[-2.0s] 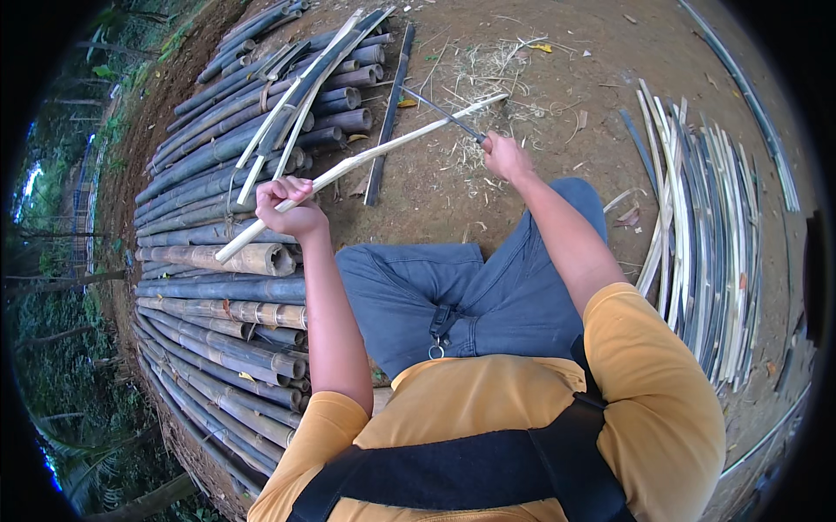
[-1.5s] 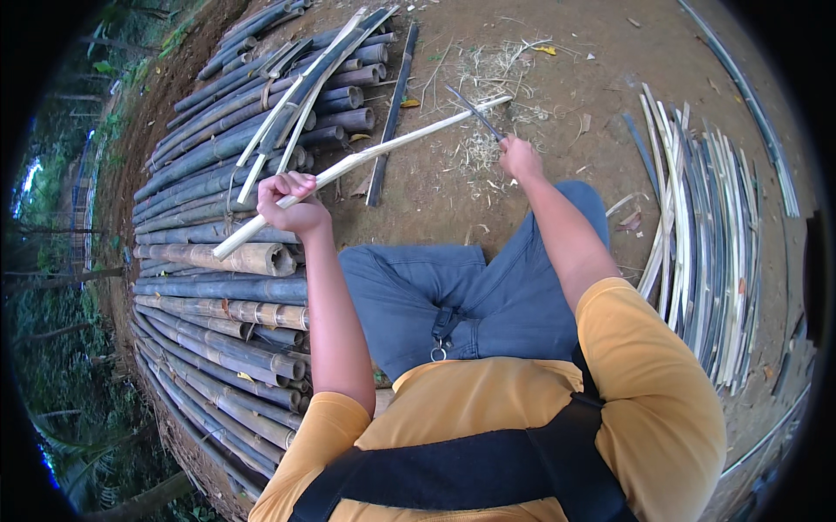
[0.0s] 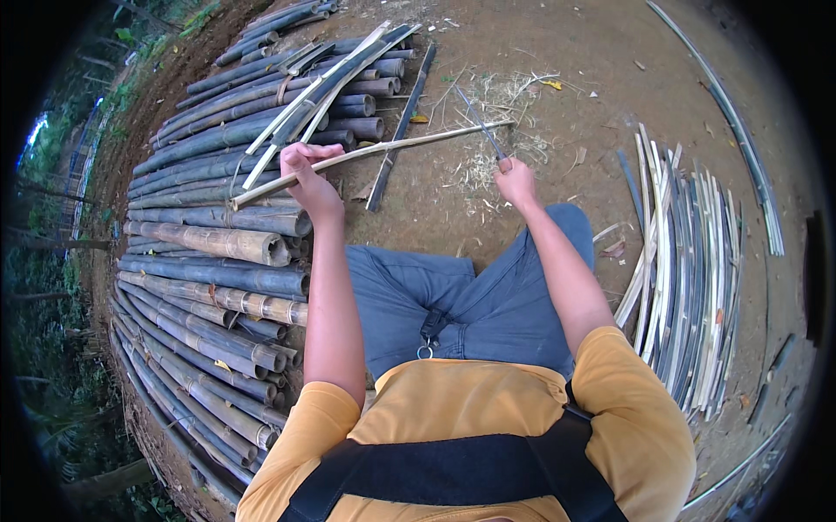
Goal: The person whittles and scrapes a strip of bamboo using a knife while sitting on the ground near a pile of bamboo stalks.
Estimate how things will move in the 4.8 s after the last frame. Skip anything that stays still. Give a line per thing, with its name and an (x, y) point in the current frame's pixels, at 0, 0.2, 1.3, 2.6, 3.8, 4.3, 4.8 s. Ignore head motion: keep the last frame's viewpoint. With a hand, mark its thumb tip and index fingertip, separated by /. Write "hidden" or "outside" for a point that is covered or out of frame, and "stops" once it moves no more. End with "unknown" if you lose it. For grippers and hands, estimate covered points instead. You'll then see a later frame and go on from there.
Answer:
split bamboo strip: (372, 149) (367, 142) (361, 179) (365, 174) (365, 168) (366, 174) (369, 167)
long knife with wooden handle: (486, 130) (495, 125) (429, 175) (464, 159) (440, 158) (439, 159) (448, 158)
left hand: (282, 158)/(310, 151) (275, 151)/(293, 145) (298, 174)/(320, 188) (285, 185)/(297, 197) (284, 180)/(294, 193) (281, 186)/(292, 200) (278, 180)/(292, 193)
right hand: (498, 171)/(505, 171) (500, 173)/(507, 175) (462, 225)/(469, 217) (482, 192)/(488, 190) (471, 196)/(476, 192) stops

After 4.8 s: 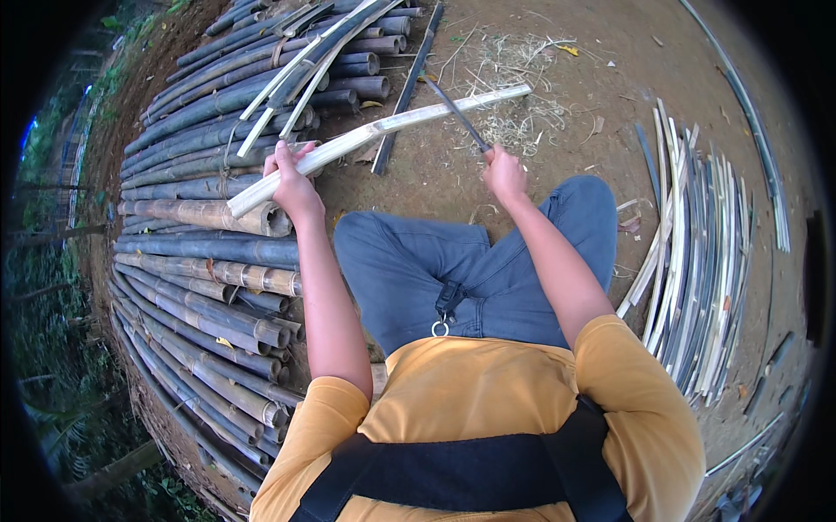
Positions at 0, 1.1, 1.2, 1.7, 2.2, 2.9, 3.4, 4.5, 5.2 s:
split bamboo strip: (380, 128) (378, 133) (378, 131) (384, 122) (387, 127) (386, 125) (381, 130) (378, 144) (377, 151)
long knife with wooden handle: (462, 120) (453, 118) (450, 121) (490, 113) (501, 113) (467, 111) (524, 117) (440, 141) (458, 136)
left hand: (277, 146)/(293, 159) (281, 151)/(293, 166) (279, 149)/(294, 162) (279, 142)/(295, 156) (279, 143)/(295, 157) (278, 146)/(293, 160) (280, 150)/(294, 166) (308, 148)/(326, 162) (308, 154)/(327, 166)
right hand: (489, 161)/(495, 157) (486, 158)/(491, 154) (488, 158)/(493, 153) (504, 148)/(509, 148) (513, 146)/(517, 146) (495, 147)/(500, 141) (517, 144)/(520, 149) (483, 190)/(486, 181) (490, 177)/(495, 173)

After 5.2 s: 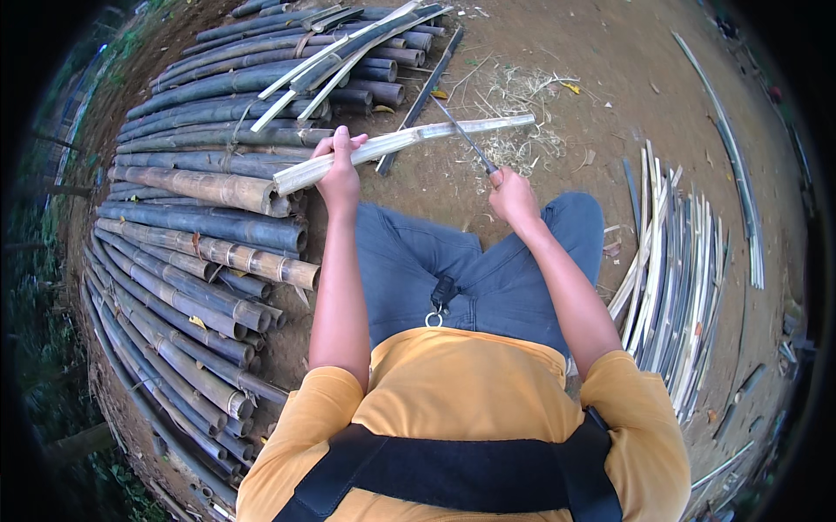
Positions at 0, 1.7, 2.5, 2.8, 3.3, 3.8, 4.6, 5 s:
split bamboo strip: (405, 137) (410, 121) (404, 134) (398, 146) (393, 153) (400, 150) stops
long knife with wooden handle: (470, 142) (532, 136) (469, 133) (469, 147) (439, 151) (461, 142) (453, 147) (451, 139)
left hand: (341, 127)/(355, 143) (340, 111)/(353, 128) (354, 122)/(353, 136) (367, 129)/(367, 146) (355, 139)/(355, 155) (368, 138)/(365, 152) (364, 145)/(362, 158) (359, 143)/(356, 157)
right hand: (495, 182)/(499, 181) (546, 157)/(547, 159) (509, 187)/(514, 184) (507, 202)/(510, 196) (485, 198)/(489, 192) (497, 199)/(501, 193) (490, 195)/(494, 189) (486, 189)/(490, 183)

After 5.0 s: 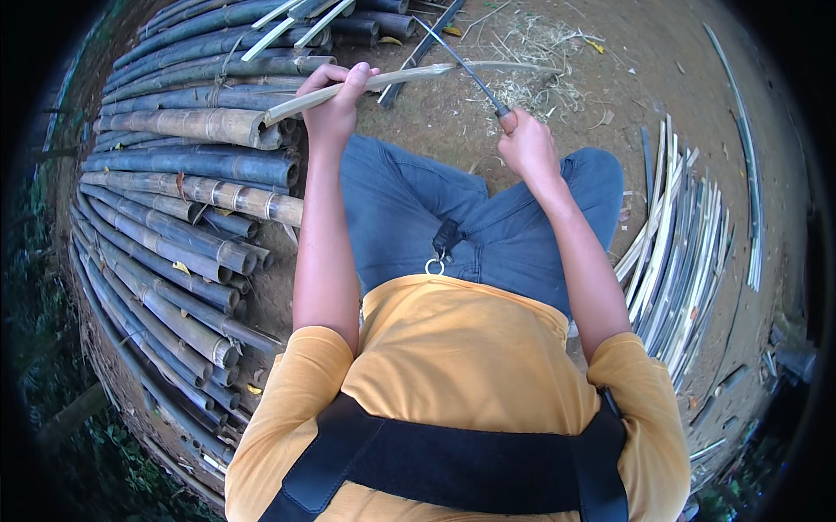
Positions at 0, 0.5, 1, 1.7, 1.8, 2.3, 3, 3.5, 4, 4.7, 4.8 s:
long knife with wooden handle: (470, 74) (476, 76) (466, 77) (458, 77) (496, 72) (479, 72) (505, 72) (545, 81) (549, 83) (482, 63) (477, 74)
left hand: (365, 66)/(360, 82) (371, 67)/(364, 82) (364, 74)/(357, 86) (365, 76)/(357, 90) (369, 77)/(360, 90) (362, 77)/(354, 90) (353, 71)/(345, 85) (363, 71)/(355, 86) (359, 69)/(352, 86) (377, 56)/(367, 69) (380, 58)/(371, 70)
right hand: (504, 132)/(508, 126) (516, 126)/(519, 125) (512, 131)/(517, 127) (504, 125)/(509, 125) (517, 122)/(521, 120) (519, 118)/(523, 116) (547, 106)/(548, 106) (561, 107)/(563, 111) (562, 106)/(566, 110) (521, 133)/(524, 127) (517, 142)/(521, 135)

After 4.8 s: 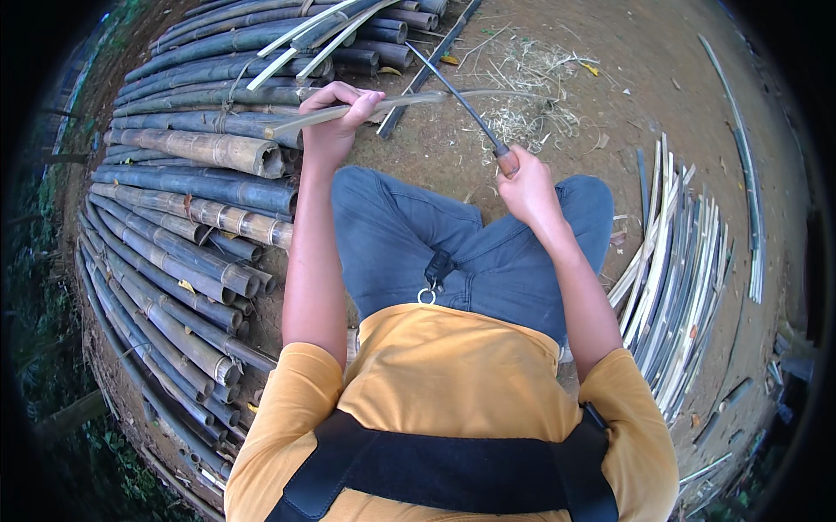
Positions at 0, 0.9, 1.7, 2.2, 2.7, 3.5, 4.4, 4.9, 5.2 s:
long knife with wooden handle: (466, 106) (474, 105) (496, 91) (514, 96) (494, 90) (507, 91) (538, 104) (509, 91) (518, 95)
left hand: (371, 95)/(362, 107) (369, 105)/(360, 116) (349, 95)/(340, 108) (361, 93)/(350, 104) (361, 95)/(349, 107) (354, 97)/(343, 109) (354, 100)/(344, 113) (343, 97)/(337, 111) (341, 100)/(334, 113)
right hand: (505, 171)/(510, 165) (510, 154)/(513, 152) (522, 131)/(523, 128) (534, 129)/(534, 128) (523, 130)/(524, 127) (522, 130)/(525, 128) (543, 132)/(546, 136) (527, 129)/(530, 129) (530, 129)/(532, 129)

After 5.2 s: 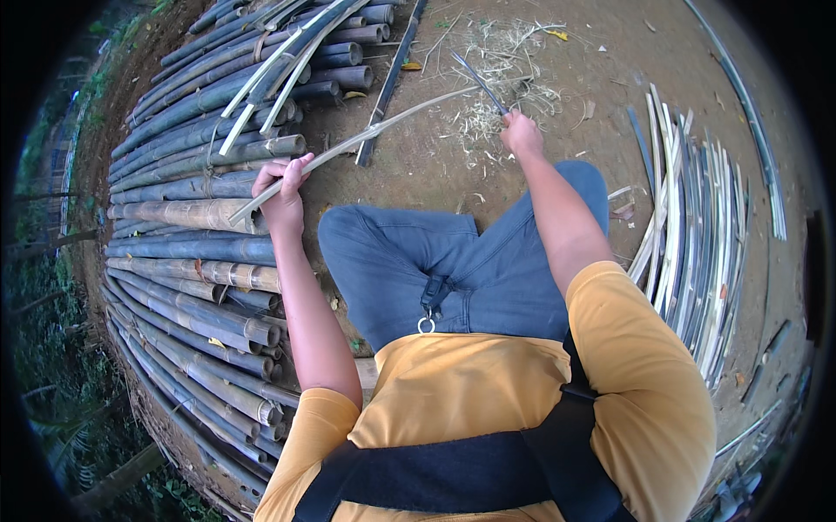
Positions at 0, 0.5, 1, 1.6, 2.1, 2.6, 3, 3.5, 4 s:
split bamboo strip: (372, 130) (370, 132) (371, 132) (373, 123) (380, 116) (400, 122) (404, 117) (376, 131) (370, 133)
long knife with wooden handle: (483, 87) (468, 92) (517, 97) (478, 77) (480, 69) (472, 99) (478, 98) (451, 108) (457, 100)
left hand: (293, 160)/(291, 174) (297, 160)/(294, 175) (297, 159)/(294, 173) (318, 143)/(294, 136) (297, 124)/(297, 138) (323, 115)/(335, 140) (334, 109)/(340, 136) (315, 131)/(316, 152) (321, 126)/(322, 148)
right hand: (505, 121)/(509, 120) (504, 118)/(508, 118) (523, 121)/(527, 123) (506, 111)/(509, 113) (508, 116)/(509, 123) (495, 157)/(497, 160) (494, 161)/(498, 160) (483, 160)/(488, 155) (485, 161)/(490, 156)

